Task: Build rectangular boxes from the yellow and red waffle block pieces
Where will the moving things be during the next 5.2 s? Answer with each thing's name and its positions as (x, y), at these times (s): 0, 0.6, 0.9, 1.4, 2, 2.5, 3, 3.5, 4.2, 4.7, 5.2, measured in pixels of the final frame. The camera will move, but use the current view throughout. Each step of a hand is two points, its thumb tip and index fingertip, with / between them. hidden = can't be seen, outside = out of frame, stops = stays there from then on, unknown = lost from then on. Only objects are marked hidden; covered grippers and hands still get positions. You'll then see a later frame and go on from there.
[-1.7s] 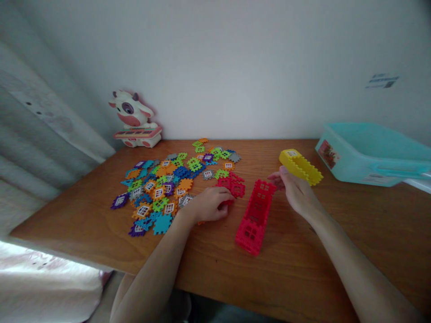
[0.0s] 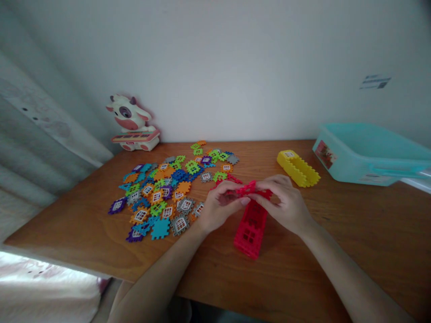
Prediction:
red waffle block box: (253, 222) (253, 220) (253, 220) (259, 226) (270, 236) (272, 234) (282, 242) (269, 214) (267, 215) stops
red waffle block piece: (245, 190) (236, 189) (234, 190) (237, 190) (244, 196) (252, 202) (246, 218) (244, 204) (244, 202) (244, 206) (245, 201)
left hand: (248, 200)/(243, 190) (241, 190)/(241, 181) (240, 188)/(239, 183) (237, 186)/(235, 182) (247, 199)/(242, 193) (258, 217)/(254, 194) (250, 246)/(261, 210) (249, 221)/(249, 195) (243, 214)/(246, 194) (245, 222)/(248, 197) (246, 217)/(247, 191)
right hand: (252, 195)/(251, 190) (254, 192)/(252, 180) (253, 193)/(251, 183) (257, 195)/(252, 190) (251, 206)/(252, 198) (265, 204)/(266, 211) (260, 205)/(266, 206) (254, 205)/(251, 192) (249, 210)/(251, 213) (250, 211)/(251, 214) (252, 208)/(253, 211)

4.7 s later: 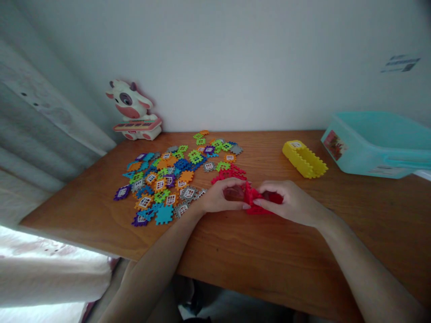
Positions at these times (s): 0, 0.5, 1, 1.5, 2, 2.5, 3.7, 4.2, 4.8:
left hand: (248, 210)/(251, 187) (249, 206)/(251, 181) (248, 200)/(251, 185) (248, 198)/(251, 185) (249, 198)/(251, 185) (250, 210)/(252, 185) (249, 209)/(253, 183) (249, 206)/(251, 182) (250, 205)/(250, 183)

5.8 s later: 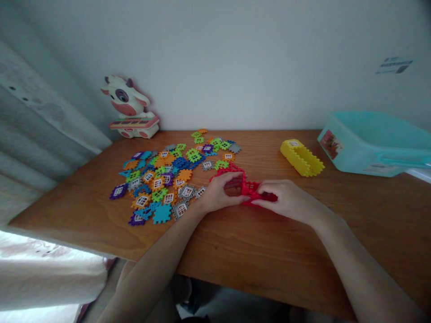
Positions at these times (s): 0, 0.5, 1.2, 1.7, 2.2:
red waffle block box: (265, 197) (268, 200) (246, 211) (245, 212) (245, 215)
red waffle block piece: (244, 184) (243, 185) (235, 181) hidden hidden
left hand: (248, 201)/(247, 175) (246, 201)/(248, 177) (230, 177)/(239, 176) (235, 177)/(244, 175) (237, 175)/(238, 176)
right hand: (254, 200)/(259, 203) (262, 188)/(260, 187) (258, 194)/(261, 199) (248, 187)/(234, 177) (247, 186)/(238, 175)

